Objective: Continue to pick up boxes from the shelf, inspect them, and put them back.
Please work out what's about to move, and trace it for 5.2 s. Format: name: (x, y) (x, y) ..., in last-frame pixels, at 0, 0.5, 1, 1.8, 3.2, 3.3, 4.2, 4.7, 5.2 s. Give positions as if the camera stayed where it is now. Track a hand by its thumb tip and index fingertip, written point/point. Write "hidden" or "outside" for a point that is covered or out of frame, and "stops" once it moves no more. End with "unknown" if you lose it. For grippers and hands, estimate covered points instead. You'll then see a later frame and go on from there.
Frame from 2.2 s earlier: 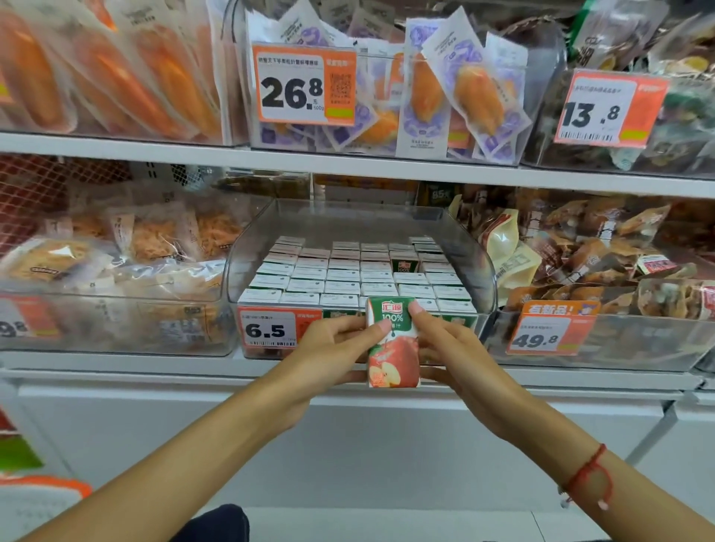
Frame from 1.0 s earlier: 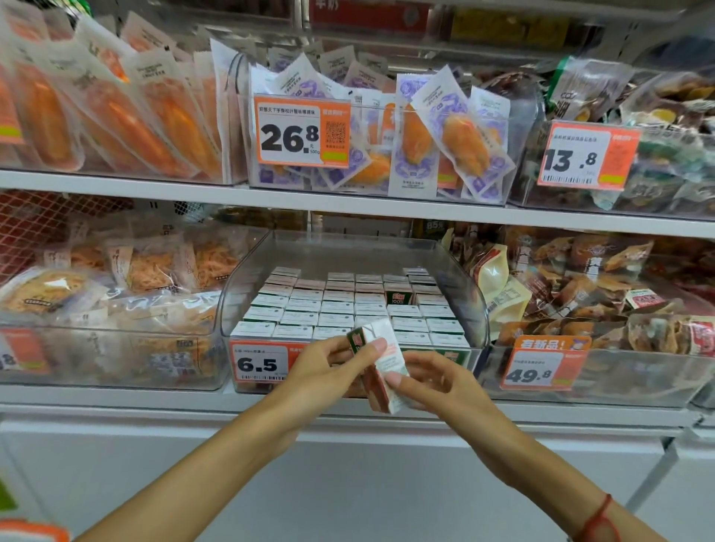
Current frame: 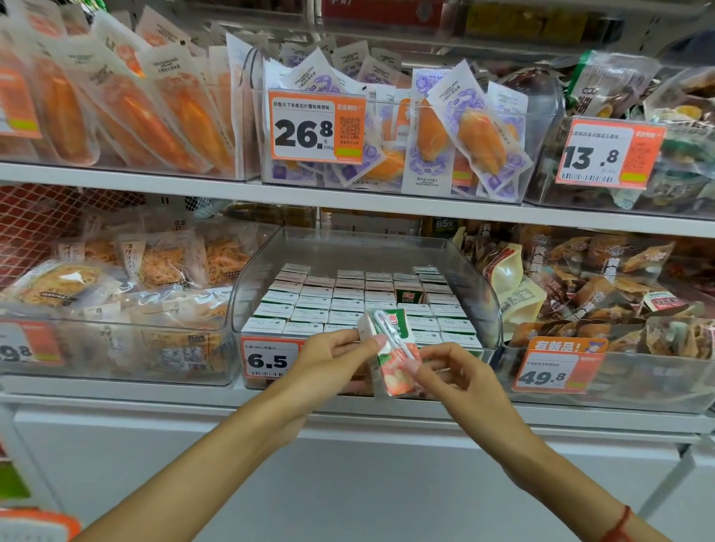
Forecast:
apple juice carton: (392, 352) (416, 348) (426, 342) (400, 350) (418, 362) (417, 361) (407, 333) (405, 272) (418, 283)
left hand: (385, 336)/(391, 331) (400, 359)/(411, 315) (412, 354)/(405, 310) (394, 328)/(382, 303) (386, 328)/(381, 339) (387, 329)/(381, 340) (396, 326)/(402, 330) (405, 272)/(383, 254) (423, 287)/(415, 263)
right hand: (407, 369)/(408, 358) (425, 362)/(416, 325) (434, 360)/(437, 323) (422, 380)/(414, 334) (455, 338)/(429, 358) (455, 338)/(427, 357) (427, 363)/(426, 319) (482, 317)/(492, 285) (485, 317)/(489, 290)

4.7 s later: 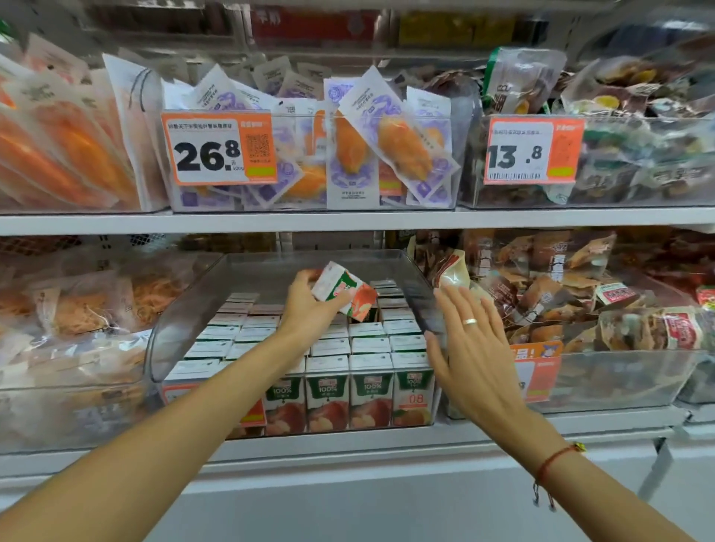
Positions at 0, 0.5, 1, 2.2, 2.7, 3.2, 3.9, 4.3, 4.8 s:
apple juice carton: (345, 292) (364, 301) (367, 318) stops
apple juice carton: hidden hidden hidden (366, 296) (371, 299) (359, 304) (352, 387) (373, 429) (333, 384)
left hand: (349, 291)/(326, 273) (372, 304)/(365, 279) (368, 314)/(374, 311) (338, 290)/(356, 285) (409, 312)/(373, 289) (383, 317)/(363, 281) (329, 394)/(341, 383) (348, 417)/(357, 403) (304, 375)/(323, 383)
right hand: (431, 331)/(440, 295) (434, 331)/(438, 300) (435, 331)/(440, 300) (435, 332)/(439, 304) (435, 333)/(437, 301) (433, 336)/(437, 304) (337, 395)/(336, 391) (371, 373)/(351, 403) (339, 417)/(328, 396)

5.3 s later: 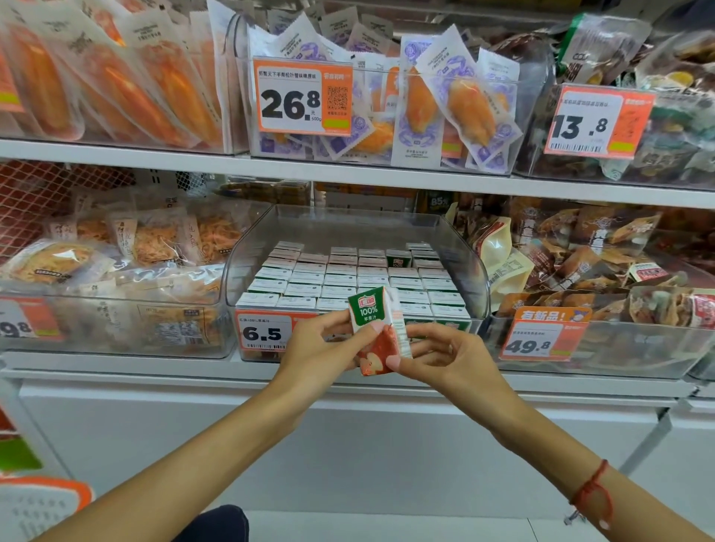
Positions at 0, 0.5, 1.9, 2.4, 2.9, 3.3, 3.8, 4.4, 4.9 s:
apple juice carton: (379, 331) (376, 324) (408, 326) (398, 335) (392, 335) (394, 339) (399, 313) (381, 309) (389, 240)
left hand: (380, 320)/(380, 307) (382, 306)/(384, 299) (393, 344)/(403, 298) (390, 322)/(389, 281) (375, 315)/(374, 332) (377, 317)/(372, 330) (369, 308)/(368, 287) (360, 300)/(357, 296) (385, 243)/(373, 231)
right hand: (384, 364)/(394, 331) (378, 351)/(366, 338) (424, 347)/(419, 302) (415, 342)/(416, 276) (416, 326)/(398, 330) (421, 320)/(400, 332) (411, 330)/(410, 308) (410, 351)/(396, 311) (471, 290)/(482, 257)

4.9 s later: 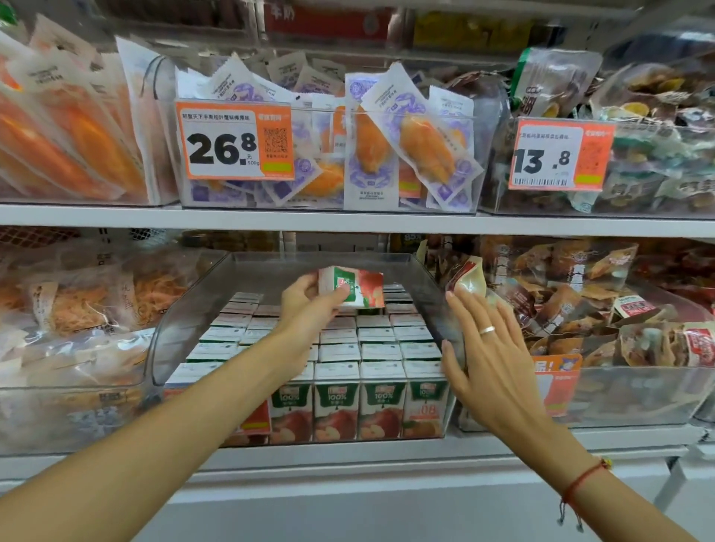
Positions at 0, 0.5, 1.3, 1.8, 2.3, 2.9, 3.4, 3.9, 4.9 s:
apple juice carton: (352, 288) (366, 292) (370, 308) stops
peach juice carton marked 08: hidden hidden hidden (369, 298) (370, 290) (359, 305) (354, 414) (346, 412) (328, 398)
left hand: (348, 292)/(335, 278) (366, 297)/(370, 266) (367, 307)/(380, 308) (365, 300)/(374, 295) (369, 286)/(367, 280) (332, 270)/(339, 277) (329, 346)/(331, 342) (330, 390)/(341, 388) (320, 386)/(313, 383)
right hand: (447, 341)/(456, 301) (452, 337)/(455, 303) (457, 340)/(452, 317) unknown

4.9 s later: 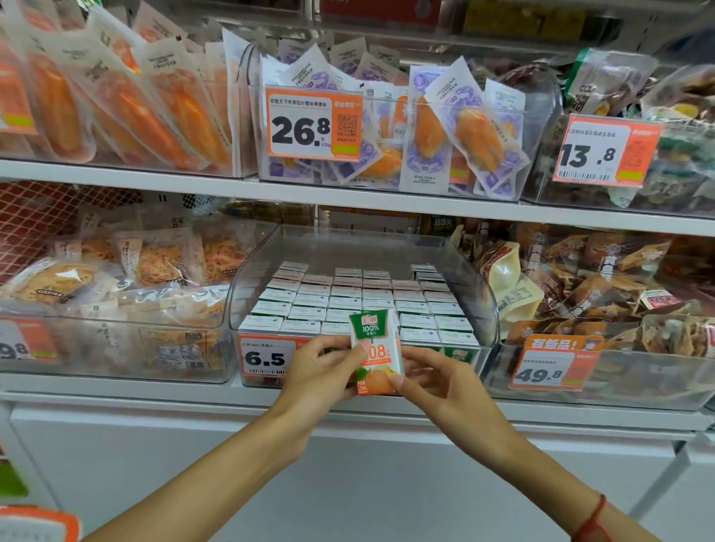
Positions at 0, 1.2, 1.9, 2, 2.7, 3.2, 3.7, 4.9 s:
peach juice carton marked 08: (377, 352) (394, 350) (387, 351) (397, 359) (409, 349) (399, 347) (396, 352) (412, 335)
left hand: (370, 341)/(363, 340) (388, 336)/(386, 334) (377, 336)/(385, 333) (391, 350)/(394, 321) (395, 367)/(402, 320) (387, 351)/(390, 310) (379, 341)/(378, 308) (434, 386)/(395, 299)
right hand: (388, 379)/(386, 351) (395, 365)/(396, 355) (413, 355)/(402, 342) (426, 346)/(412, 334) (431, 375)/(424, 323) (421, 374)/(419, 312) (411, 380)/(408, 330) (436, 342)/(409, 348)

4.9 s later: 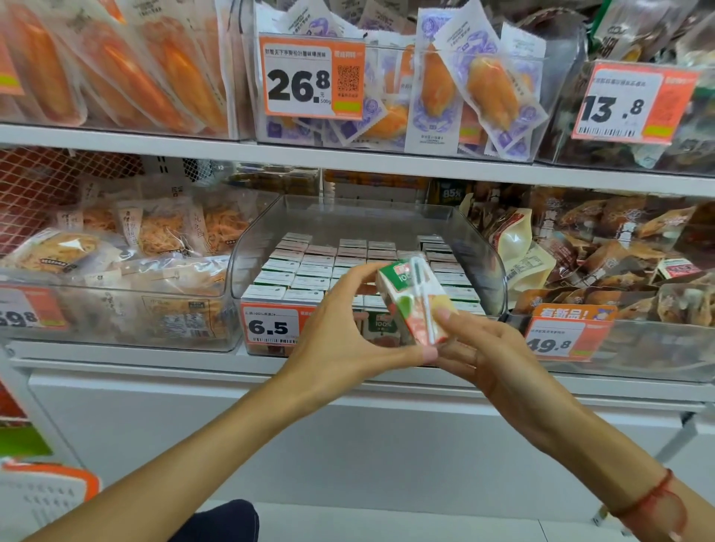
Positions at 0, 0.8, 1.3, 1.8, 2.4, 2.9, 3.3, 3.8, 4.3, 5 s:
peach juice carton marked 08: (416, 302) (395, 316) (391, 231) (406, 231) (408, 249) hidden hidden hidden hidden hidden
peach juice carton marked 08: (459, 338) (459, 338) (459, 338) (459, 338) (459, 338) (459, 338) (459, 338) (459, 337) (470, 296) (418, 325)
left hand: (438, 353)/(399, 265) (378, 308)/(381, 313) (390, 235)/(375, 229) (410, 233)/(410, 209) (400, 246)/(416, 247) (460, 281)/(462, 282) (459, 311)/(450, 303) (461, 314)/(447, 303) (471, 269)/(465, 261) (410, 267)/(408, 255)
right hand: (441, 309)/(413, 315) (407, 348)/(405, 302) (487, 282)/(490, 266) (486, 291)/(488, 260) (487, 291)/(488, 262) (488, 294)/(488, 271) (489, 292)/(490, 262) (490, 311)/(490, 281) (494, 303)/(495, 269) (442, 288)/(426, 279)

